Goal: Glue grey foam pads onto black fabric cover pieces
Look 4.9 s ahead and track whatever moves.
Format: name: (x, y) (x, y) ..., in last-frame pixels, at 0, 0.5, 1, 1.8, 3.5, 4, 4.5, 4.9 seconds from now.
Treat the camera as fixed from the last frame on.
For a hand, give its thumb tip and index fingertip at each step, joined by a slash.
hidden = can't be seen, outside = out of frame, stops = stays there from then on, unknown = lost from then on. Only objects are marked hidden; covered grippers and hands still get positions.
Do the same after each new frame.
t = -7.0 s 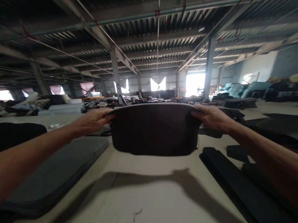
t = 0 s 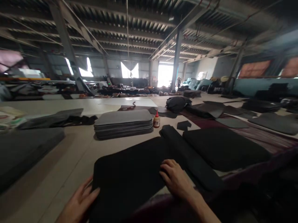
black rounded fabric panel: (130, 177) (128, 174) (123, 178) stops
glue bottle with red nozzle: (156, 121) (156, 121) (156, 121) (156, 121) hidden (157, 116) (126, 157) (119, 168)
left hand: (97, 188)/(92, 175) (86, 185)/(74, 174) (82, 188)/(79, 178) (80, 186)/(75, 177) unknown
right hand: (160, 172)/(158, 170) (143, 191)/(140, 187) (160, 176)/(157, 167) (158, 176)/(155, 167) unknown

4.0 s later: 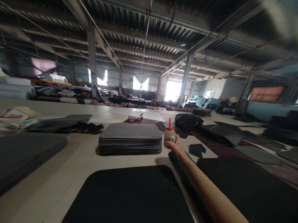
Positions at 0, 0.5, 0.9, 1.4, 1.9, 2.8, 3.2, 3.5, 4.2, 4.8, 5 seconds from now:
glue bottle with red nozzle: (170, 136) (133, 192) (122, 212) outside outside outside outside (99, 193) (113, 168) (155, 163) (168, 163)
right hand: (167, 142)/(169, 137) (140, 203)/(145, 180) (128, 217)/(133, 188) outside/(107, 210) outside/(100, 222) outside outside/(94, 212) (105, 191)/(104, 183) (114, 168)/(115, 160) (157, 163)/(157, 155) (169, 164)/(170, 157)

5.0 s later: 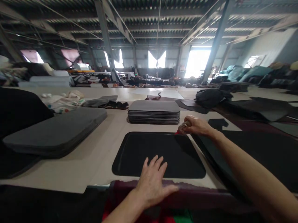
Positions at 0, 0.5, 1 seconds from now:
glue bottle with red nozzle: (184, 128) (196, 129) (208, 140)
left hand: (178, 189)/(168, 164) (149, 162)/(148, 147) (151, 163)/(145, 145)
right hand: (185, 129)/(186, 124) (197, 131)/(197, 126) (209, 142)/(208, 135)

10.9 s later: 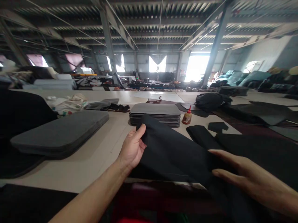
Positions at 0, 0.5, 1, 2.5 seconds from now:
long black fabric strip: (176, 152) (167, 152) (156, 157) (153, 168)
left hand: (148, 125)/(151, 124) (128, 137)/(126, 133) (122, 154)/(117, 152) (121, 164)/(115, 166)
right hand: (214, 172)/(205, 156) (214, 154)/(215, 150) (205, 151)/(208, 154) (198, 162)/(202, 166)

